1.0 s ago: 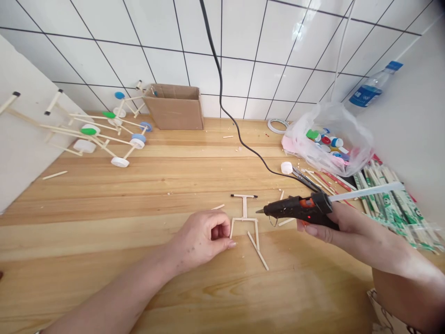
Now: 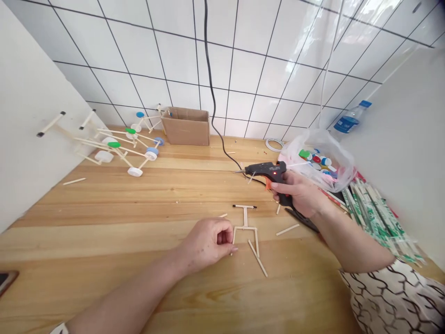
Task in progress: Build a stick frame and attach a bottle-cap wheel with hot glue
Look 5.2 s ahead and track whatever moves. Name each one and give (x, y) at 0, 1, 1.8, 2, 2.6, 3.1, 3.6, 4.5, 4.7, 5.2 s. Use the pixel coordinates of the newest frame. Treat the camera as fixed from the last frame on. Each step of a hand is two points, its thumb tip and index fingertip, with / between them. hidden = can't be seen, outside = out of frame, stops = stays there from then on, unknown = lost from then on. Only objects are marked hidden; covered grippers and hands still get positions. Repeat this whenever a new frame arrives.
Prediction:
black hot glue gun: (270, 173) (296, 219) (294, 220) (294, 219) (295, 221) (279, 221) (274, 225) stops
right hand: (271, 186)/(273, 183) (299, 233)/(292, 220) (298, 233)/(292, 223) (298, 232)/(291, 220) (299, 234)/(291, 221) (284, 234)/(278, 222) (277, 239)/(273, 227) stops

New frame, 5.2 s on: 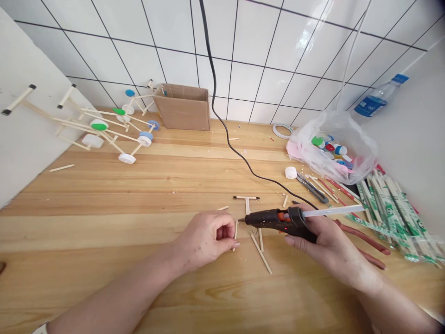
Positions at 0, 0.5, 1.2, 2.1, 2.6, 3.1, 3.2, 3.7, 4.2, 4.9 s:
black hot glue gun: (282, 221) (280, 222) (281, 222) (283, 221) (279, 221) (278, 221) (278, 221) (279, 220) (278, 221) (289, 215)

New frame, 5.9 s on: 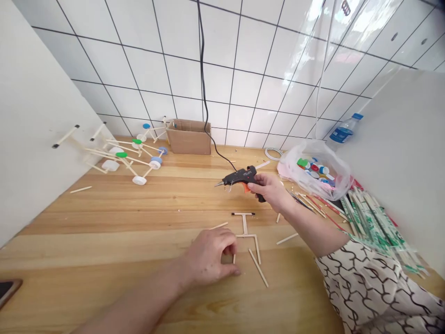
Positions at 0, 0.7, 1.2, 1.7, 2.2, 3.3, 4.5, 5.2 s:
black hot glue gun: (244, 178) (231, 187) stops
thin wooden stick: (219, 226) (219, 226) (219, 226) (219, 226) (219, 226) (219, 227) (220, 224) (239, 240)
left hand: (238, 274)/(233, 259) (238, 271)/(233, 259) (236, 266)/(230, 259) (237, 263)/(230, 259) (240, 264)/(231, 259) (220, 231)/(216, 233) (220, 226)/(216, 229) (233, 237)/(232, 245)
right hand: (248, 185)/(249, 183) (247, 203)/(248, 205) (263, 251)/(261, 257) (262, 251)/(261, 256) (262, 249)/(261, 253) (271, 243)/(269, 250) (287, 223)/(280, 226) (273, 241)/(269, 240)

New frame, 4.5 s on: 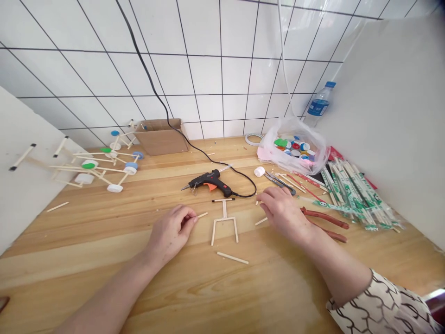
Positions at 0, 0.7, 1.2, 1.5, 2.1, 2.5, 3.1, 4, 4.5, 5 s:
thin wooden stick: (200, 216) (215, 228) (225, 243) stops
left hand: (196, 217)/(195, 221) (204, 225)/(204, 233) (217, 240)/(217, 246) (209, 233)/(210, 239) (211, 242)/(213, 245) (213, 244)/(209, 246) (213, 243)/(209, 247) stops
right hand: (263, 204)/(257, 208) (246, 223)/(242, 223) (233, 243)/(234, 248) (233, 240)/(233, 246) (237, 240)/(232, 242) (244, 237)/(241, 241) (242, 238)/(240, 242) (243, 237)/(240, 243) (243, 238)/(240, 242) (240, 242)/(239, 249)

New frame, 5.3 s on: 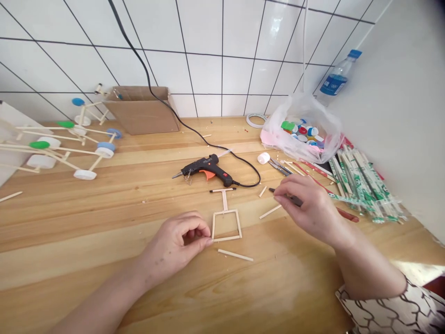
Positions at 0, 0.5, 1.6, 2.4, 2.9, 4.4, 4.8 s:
thin wooden stick: (227, 238) (227, 238) (227, 239) (227, 239) (228, 243) (231, 245) (230, 248)
longer wooden stick: (236, 255) (236, 255) (262, 242) (274, 221) (271, 223) (263, 226) (264, 224)
thin wooden stick: (271, 212) (269, 212) (266, 215) (273, 220) (271, 223) (263, 226) (264, 224)
left hand: (212, 239)/(208, 245) (210, 239)/(207, 245) (210, 238)/(207, 245) (212, 238)/(208, 245) (214, 234)/(206, 239) (224, 242)/(224, 242) (221, 241)/(222, 249)
right hand: (277, 197)/(276, 206) (270, 207)/(269, 212) (277, 236)/(281, 249) (281, 216)/(283, 226) (282, 222)/(276, 227) (275, 228)/(268, 227) (276, 226)/(268, 226)

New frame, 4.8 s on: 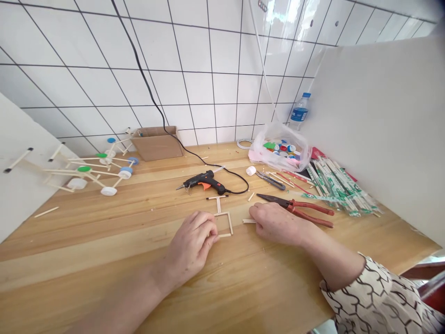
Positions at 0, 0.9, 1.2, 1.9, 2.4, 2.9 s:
thin wooden stick: (221, 237) (191, 212) stops
longer wooden stick: (252, 222) (238, 217) (237, 219) (235, 222) (238, 223) (228, 230)
thin wooden stick: (251, 220) (242, 215) (240, 217) (237, 220) (240, 221) (245, 212)
left hand: (214, 233)/(215, 241) (225, 222)/(228, 227) (240, 224)/(244, 231) (239, 229)/(239, 238) (238, 229)/(241, 239) (232, 225)/(235, 229)
right hand: (262, 222)/(257, 223) (237, 216)/(240, 218) (235, 218)/(240, 220) (231, 229)/(239, 228) (233, 218)/(240, 227) (244, 213)/(247, 220)

